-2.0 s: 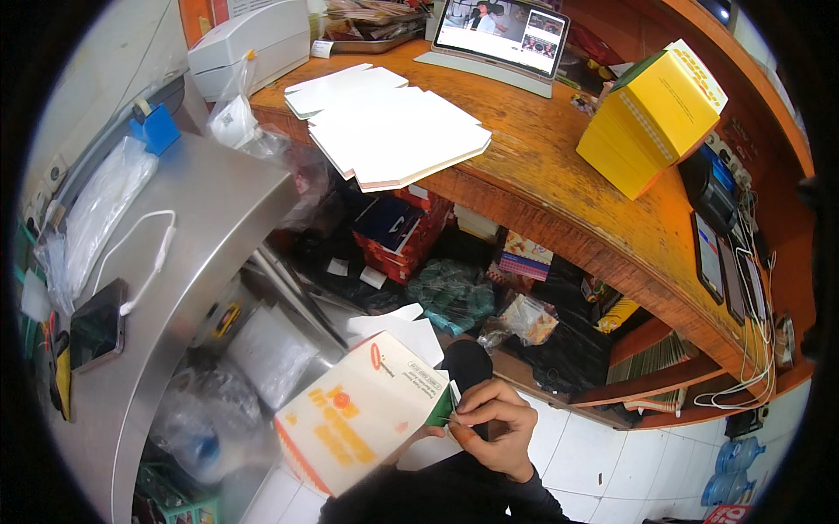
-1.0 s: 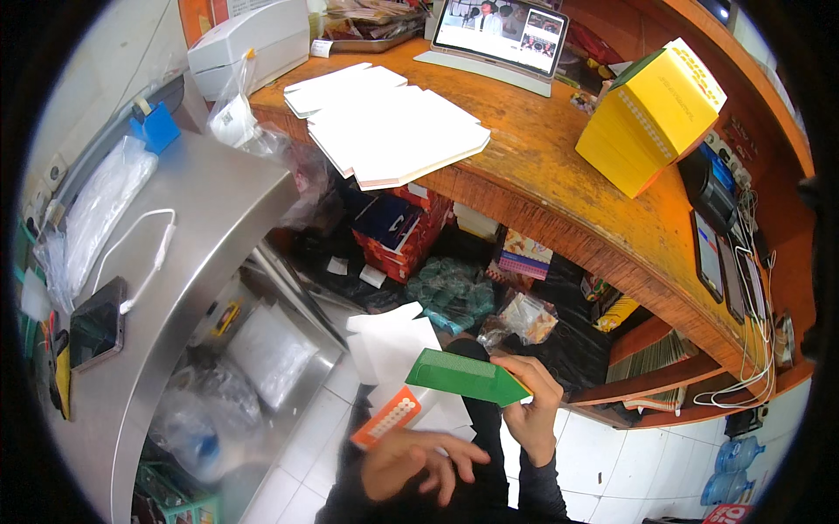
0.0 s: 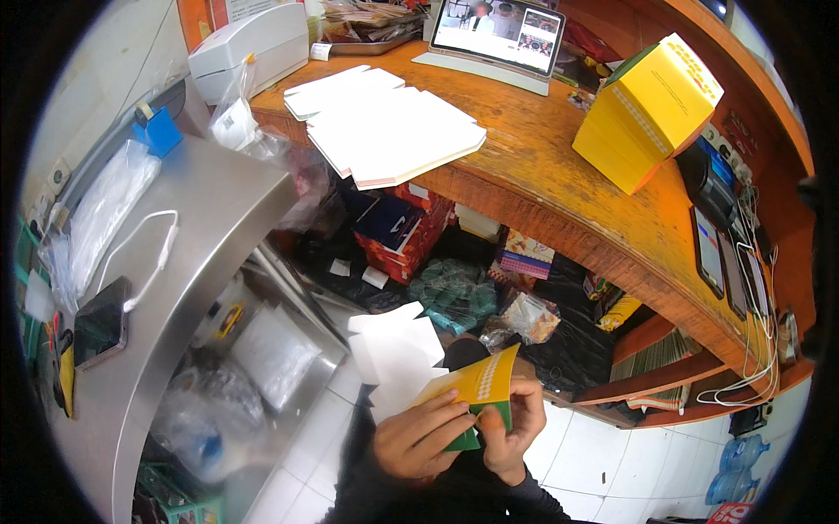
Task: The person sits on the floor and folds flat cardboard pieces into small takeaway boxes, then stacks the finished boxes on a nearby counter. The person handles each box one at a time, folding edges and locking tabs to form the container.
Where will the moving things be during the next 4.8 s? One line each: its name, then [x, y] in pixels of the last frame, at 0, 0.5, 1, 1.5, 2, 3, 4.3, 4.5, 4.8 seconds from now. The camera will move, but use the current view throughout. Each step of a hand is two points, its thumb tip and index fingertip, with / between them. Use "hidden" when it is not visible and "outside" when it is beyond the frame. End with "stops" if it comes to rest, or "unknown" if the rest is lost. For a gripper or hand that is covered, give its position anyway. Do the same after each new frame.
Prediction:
yellow, green and orange takeaway box: [465, 400] [464, 405] [477, 404] [440, 409] [443, 413] [407, 393] [422, 407] [378, 398] [418, 398]
left hand: [459, 431]/[467, 411] [440, 406]/[432, 401] [448, 422]/[446, 407] [389, 391]/[376, 397] [400, 390]/[382, 387] [430, 413]/[430, 398] [409, 399]/[367, 346] [374, 398]/[364, 370] [377, 386]/[359, 352]
right hand: [479, 409]/[502, 386] [441, 422]/[449, 399] [452, 414]/[458, 390] [452, 416]/[461, 406] [476, 393]/[494, 388] [438, 410]/[443, 399] [473, 443]/[431, 386] [412, 453]/[419, 375] [455, 460]/[454, 383]

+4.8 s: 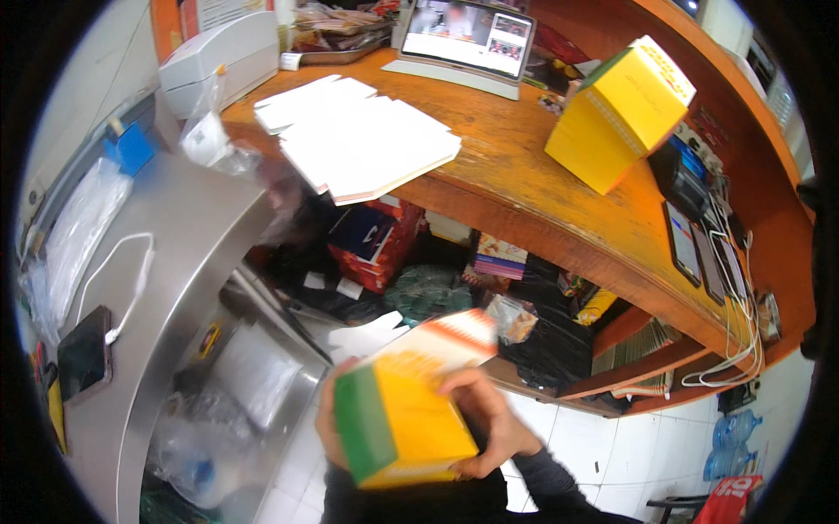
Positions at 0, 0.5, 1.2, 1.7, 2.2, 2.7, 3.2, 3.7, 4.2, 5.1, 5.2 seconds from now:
yellow, green and orange takeaway box: [409, 409] [634, 94] [622, 89] [612, 106] [613, 107] [611, 102] [621, 88] [620, 88] [620, 90] [628, 94] [628, 94]
printed takeaway box with white inside: [364, 338] [364, 338] [397, 391] [401, 390] [402, 387] [398, 396] [393, 401] [385, 405] [390, 405] [436, 391] [436, 391]
left hand: [366, 400]/[344, 367] [363, 397]/[343, 368] [357, 399]/[329, 372] [364, 403]/[334, 371] [359, 397]/[337, 363] [345, 404]/[334, 371] [345, 388]/[330, 369] [336, 393]/[326, 373] [344, 393]/[337, 387] [405, 419]/[402, 405] [403, 419]/[398, 408]
right hand: [453, 466]/[444, 391] [645, 126]/[646, 88] [633, 105]/[634, 66] [609, 91]/[597, 84] [594, 100]/[590, 99] [633, 79]/[623, 78] [662, 54]/[654, 46] [664, 49]/[655, 40] [670, 50]/[662, 39] [431, 391]/[426, 383] [429, 391]/[425, 382]

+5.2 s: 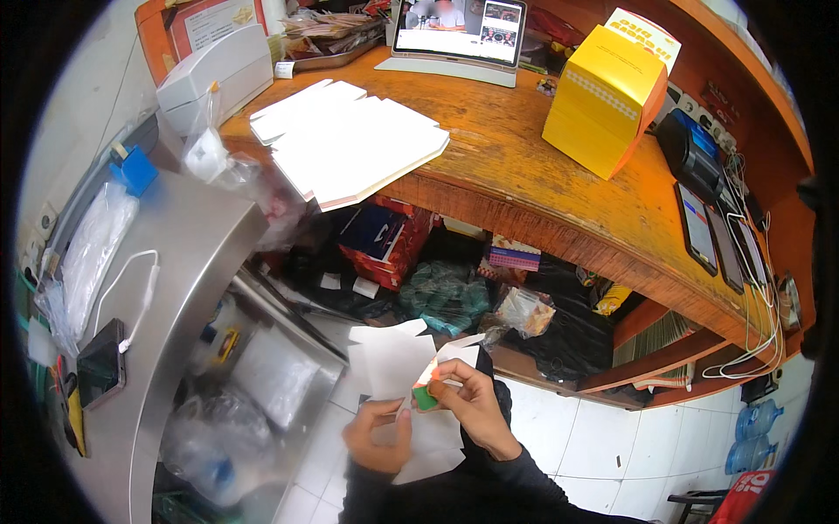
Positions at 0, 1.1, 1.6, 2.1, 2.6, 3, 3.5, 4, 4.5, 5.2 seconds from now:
printed takeaway box with white inside: [433, 386] [432, 393] [432, 399] [440, 374] [436, 368] [435, 390] [446, 370] [416, 397] [400, 407] [384, 414]
left hand: [408, 414]/[402, 403] [393, 416]/[383, 426] [390, 415]/[383, 423] [431, 427]/[419, 431] [433, 424]/[420, 428] [403, 415]/[393, 423] [411, 409]/[407, 392] [375, 404]/[365, 398] [353, 400]/[351, 386] [389, 430]/[378, 418]
right hand: [433, 386]/[429, 377] [398, 419]/[399, 407] [393, 423]/[396, 410] [430, 401]/[438, 386] [430, 399]/[436, 379] [404, 423]/[407, 407] [409, 413]/[408, 385] [413, 427]/[412, 393] [447, 406]/[428, 397] [438, 457]/[429, 446]

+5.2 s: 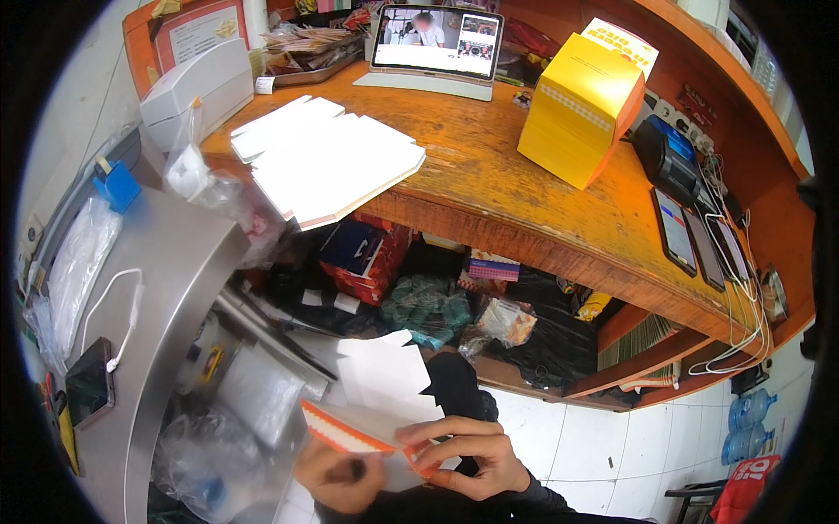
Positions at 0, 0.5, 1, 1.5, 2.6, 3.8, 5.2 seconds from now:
printed takeaway box with white inside: [370, 432] [370, 427] [385, 429] [412, 393] [469, 375] [424, 454] [351, 440]
left hand: [375, 448]/[364, 436] [391, 447]/[381, 433] [387, 443]/[368, 432] [388, 444]/[378, 411] [423, 437]/[430, 419] [397, 441]/[373, 429] [416, 450]/[387, 409]
right hand: [426, 473]/[416, 462] [407, 450]/[403, 443] [421, 433]/[431, 434] [438, 442]/[445, 381] [434, 433]/[449, 391] [417, 445]/[431, 405] [419, 442]/[424, 432]

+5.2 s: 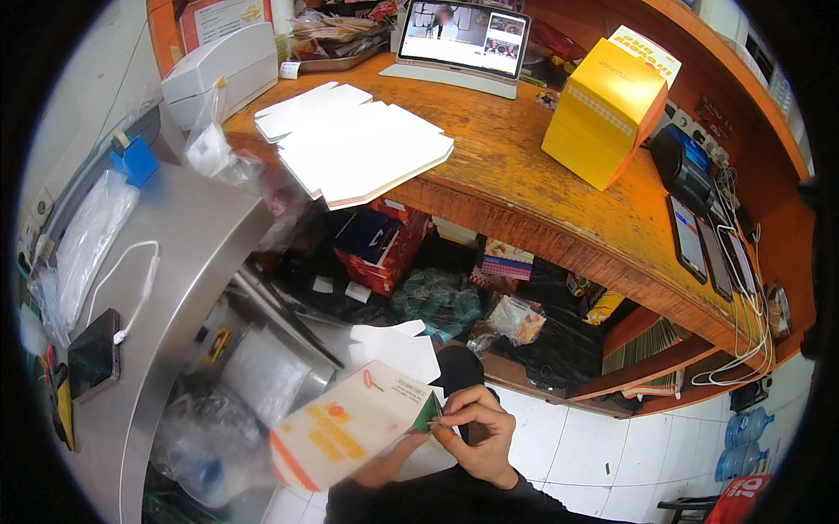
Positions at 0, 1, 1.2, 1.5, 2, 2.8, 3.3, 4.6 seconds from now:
printed takeaway box with white inside: [361, 426] [407, 405] [409, 398] [432, 420] [433, 409] [454, 403] [466, 411] [411, 391]
left hand: [425, 439]/[399, 397] [382, 415]/[417, 415] [411, 478]/[416, 458] [424, 439]/[409, 403] [407, 433]/[412, 413] [417, 425]/[409, 416] [420, 424]/[412, 416] [410, 427]/[396, 413]
right hand: [429, 431]/[435, 421] [472, 391]/[459, 372] [482, 384]/[471, 365] [466, 406]/[445, 392] [414, 444]/[434, 402] [428, 432]/[425, 403] [428, 431]/[431, 407] [441, 412]/[433, 392]

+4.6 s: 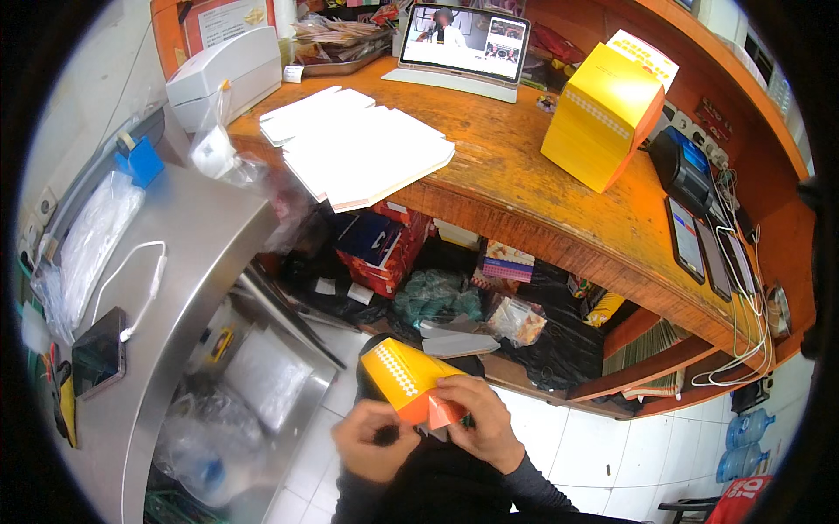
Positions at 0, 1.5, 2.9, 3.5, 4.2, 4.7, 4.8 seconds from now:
printed takeaway box with white inside: [413, 389] [402, 399] [412, 396] [615, 93] [623, 81] stops
flat white cardboard blank: [459, 342] [459, 342] [459, 342] [459, 342] [461, 342] [421, 354] [408, 389]
left hand: [412, 425]/[398, 411] [426, 421]/[421, 405] [371, 400]/[365, 367] [406, 393]/[387, 363] [398, 400]/[380, 372] [405, 402]/[375, 378] [403, 417]/[362, 381]
right hand: [443, 411]/[435, 391] [430, 422]/[434, 412] [445, 447]/[448, 360] [614, 115]/[620, 95] [438, 360]/[435, 332] [443, 415]/[431, 394] [412, 467]/[399, 441]

